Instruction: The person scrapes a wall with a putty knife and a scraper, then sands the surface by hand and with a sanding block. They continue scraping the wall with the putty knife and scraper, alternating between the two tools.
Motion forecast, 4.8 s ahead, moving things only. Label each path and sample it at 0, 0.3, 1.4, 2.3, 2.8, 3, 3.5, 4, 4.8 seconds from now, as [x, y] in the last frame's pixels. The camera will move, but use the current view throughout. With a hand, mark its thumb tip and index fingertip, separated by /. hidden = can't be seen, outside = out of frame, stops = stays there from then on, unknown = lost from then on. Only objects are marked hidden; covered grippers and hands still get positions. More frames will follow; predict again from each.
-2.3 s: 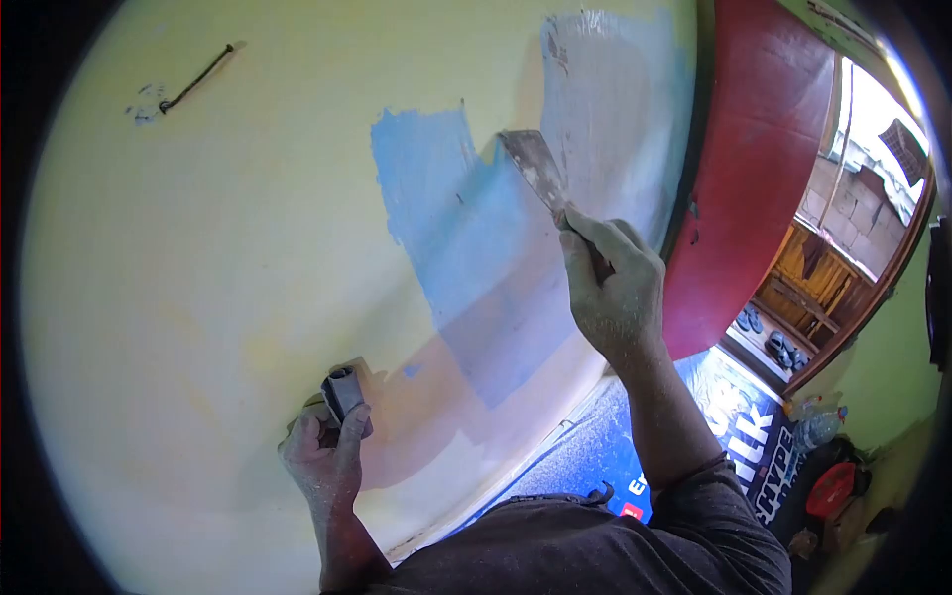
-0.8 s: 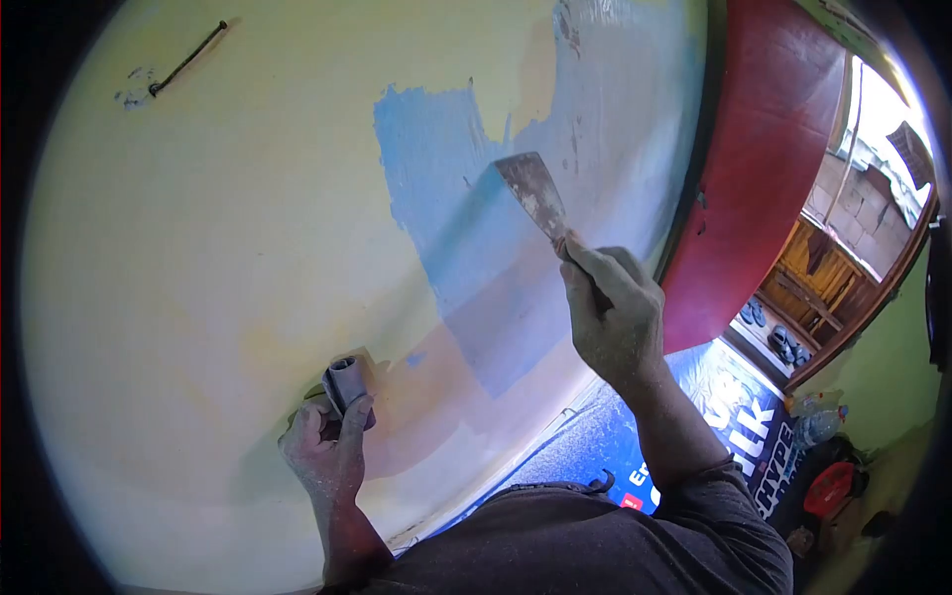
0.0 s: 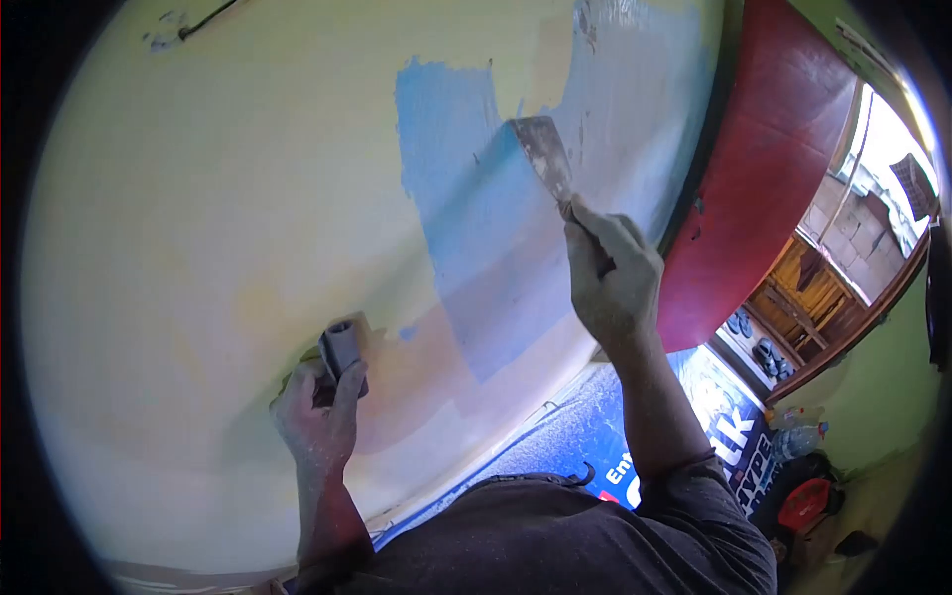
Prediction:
metal putty knife: [561, 187] [558, 203] [566, 187] [573, 160] [572, 166] [571, 175] [577, 166] [572, 182] [559, 185]
rolled gray sandpaper: [341, 354] [454, 308] [472, 270] [473, 270] [474, 271] [474, 274] stops
left hand: [357, 367]/[335, 374] [441, 316]/[426, 316] [458, 282]/[447, 283] [466, 278]/[449, 279] [464, 278]/[452, 280] [464, 281]/[452, 282] [466, 282]/[452, 283] stops
right hand: [574, 229]/[574, 207] [573, 243]/[573, 220] [580, 227]/[580, 204] [588, 204]/[585, 181] [589, 198]/[586, 177] [588, 212]/[584, 189] [590, 206]/[587, 182] [587, 215]/[582, 193] [565, 234]/[568, 202]

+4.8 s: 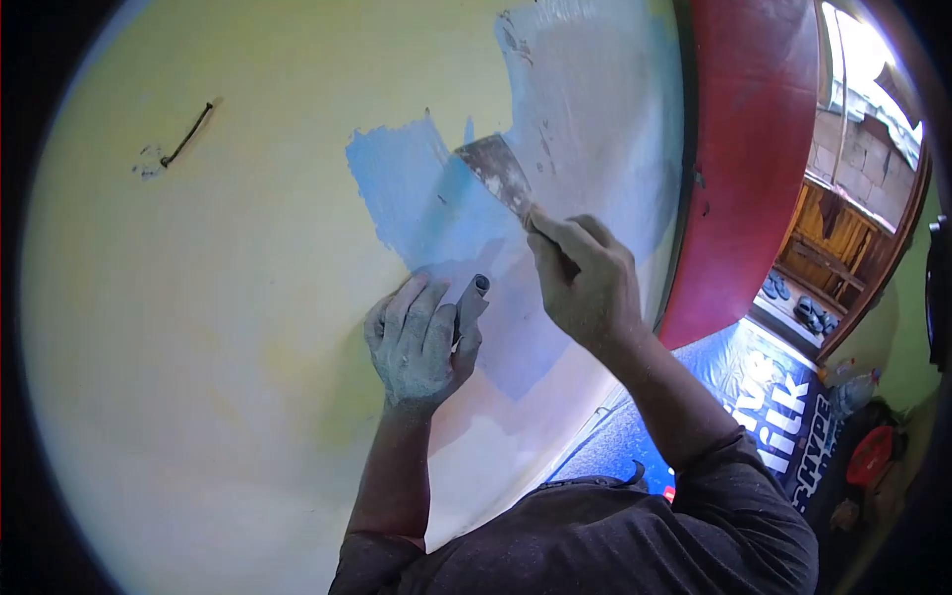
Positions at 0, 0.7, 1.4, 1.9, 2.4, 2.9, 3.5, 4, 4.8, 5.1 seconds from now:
metal putty knife: [519, 202] [516, 197] [518, 209] [506, 183] [508, 203] [511, 181] [526, 202] [525, 200] [523, 178] [524, 163]
right hand: [535, 247]/[532, 216] [537, 238]/[529, 212] [539, 242]/[532, 217] [527, 219]/[519, 191] [529, 234]/[524, 207] [533, 222]/[525, 192] [546, 237]/[540, 213] [544, 235]/[538, 212] [541, 213]/[536, 186] [544, 202]/[536, 175]

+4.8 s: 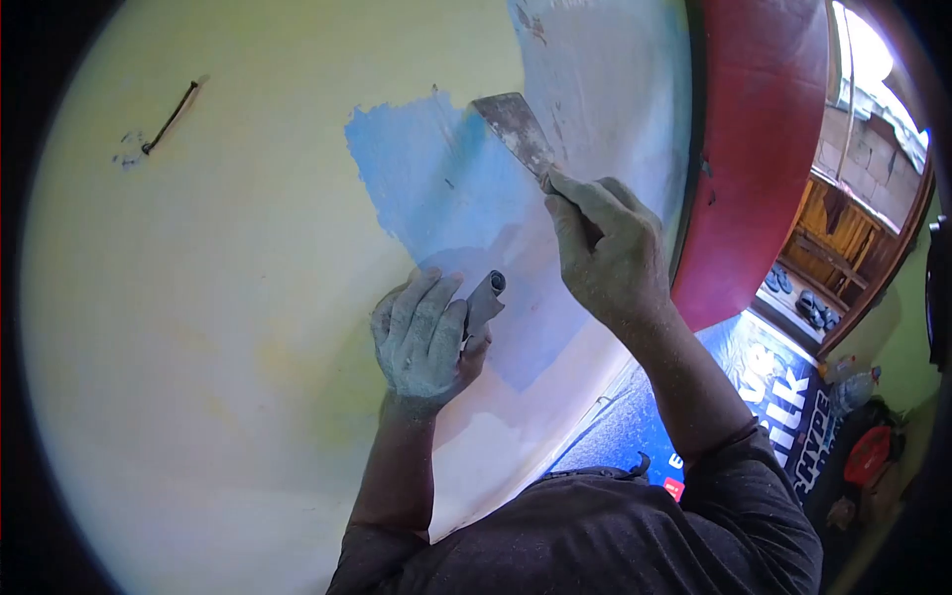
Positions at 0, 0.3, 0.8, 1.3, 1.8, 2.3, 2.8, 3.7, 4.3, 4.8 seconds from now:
metal putty knife: [538, 164] [540, 148] [536, 195] [529, 148] [536, 174] [535, 146] [532, 162] [526, 160] [523, 161] [527, 177]
right hand: [558, 202]/[552, 173] [561, 190]/[553, 161] [556, 229]/[546, 199] [551, 193]/[546, 169] [559, 213]/[551, 186] [557, 190]/[548, 161] [555, 201]/[547, 175] [552, 197]/[544, 166] [547, 198]/[539, 171] [550, 214]/[541, 190]

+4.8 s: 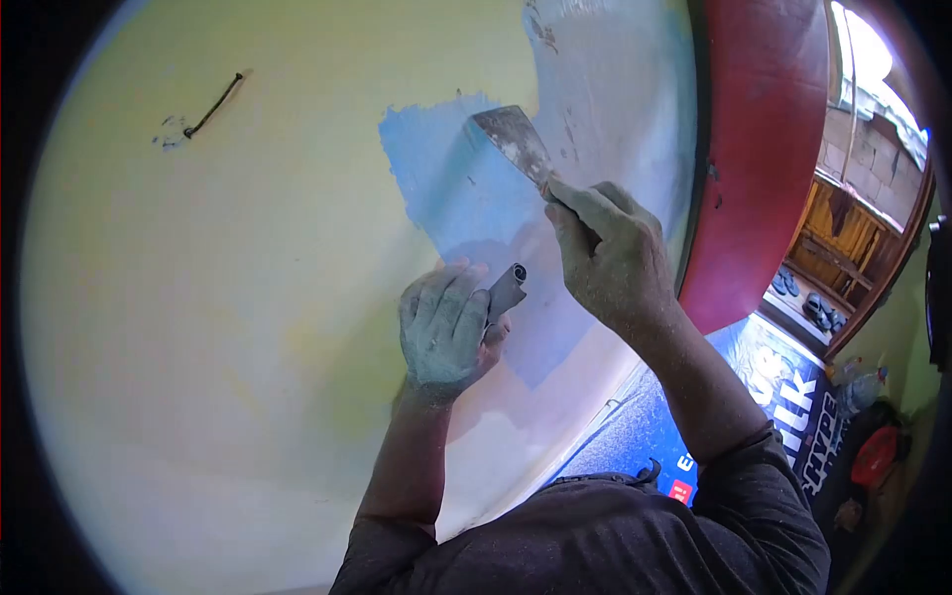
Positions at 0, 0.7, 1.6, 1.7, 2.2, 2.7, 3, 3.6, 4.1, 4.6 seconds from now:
metal putty knife: [540, 176] [555, 219] [670, 383] [672, 383] [656, 385] [668, 367] [650, 383] stops
rolled gray sandpaper: [504, 293] [509, 291] [481, 165] [505, 191] [446, 91] [547, 353] [599, 380] [590, 391] [607, 391] [605, 389]
left hand: [497, 303]/[484, 300] [494, 310]/[485, 293] [497, 175]/[473, 178] [513, 201]/[493, 201] [445, 103]/[422, 100] [552, 345]/[546, 369] [617, 381]/[606, 378] [610, 377]/[602, 381] [623, 376]/[618, 378] [629, 383]/[615, 379]
right hand: [562, 209]/[553, 187] [570, 260]/[584, 215] [678, 411]/[683, 396] [682, 412]/[684, 396] [672, 414]/[670, 395] [689, 394]/[674, 377] [665, 391]/[655, 395] [655, 391]/[645, 394] [646, 387]/[646, 395] [643, 385]/[646, 392]

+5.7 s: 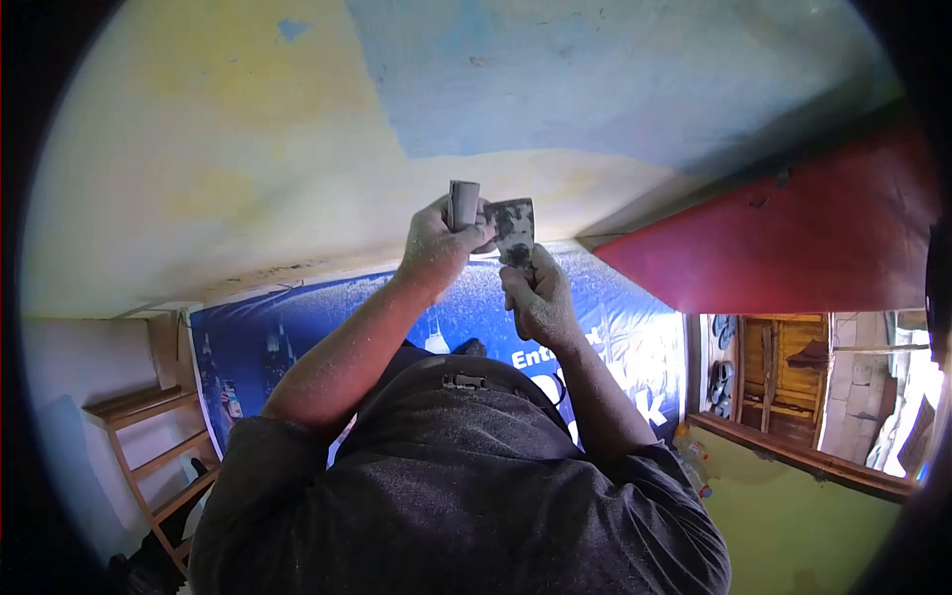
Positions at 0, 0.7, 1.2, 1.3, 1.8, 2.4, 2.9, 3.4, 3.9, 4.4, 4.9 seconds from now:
metal putty knife: [516, 256] [505, 237] [553, 102] [624, 23] outside outside outside outside outside outside hidden
rolled gray sandpaper: [463, 207] [454, 199] [456, 41] outside outside outside outside stops
left hand: [490, 227]/[485, 209] [476, 224]/[481, 203] [470, 76]/[479, 39] [453, 19]/outside outside outside outside outside outside stops
right hand: [502, 269]/[505, 267] [528, 281]/[513, 243] [559, 221]/[574, 122] [619, 145]/[650, 53] outside outside outside outside outside outside outside

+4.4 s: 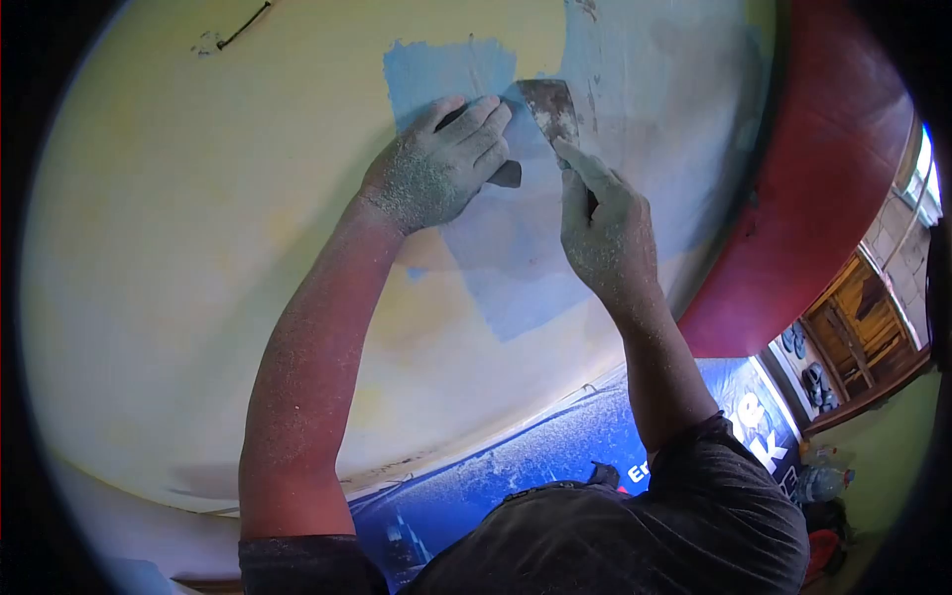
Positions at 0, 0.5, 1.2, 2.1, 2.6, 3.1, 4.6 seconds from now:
metal putty knife: [562, 138] [563, 128] [566, 110] [566, 128] [572, 143] [574, 115] [573, 126]
right hand: [578, 180]/[566, 152] [579, 170]/[566, 141] [580, 148]/[566, 122] [586, 164]/[571, 135] [585, 184]/[575, 150] [583, 152]/[576, 126] [588, 160]/[577, 136]

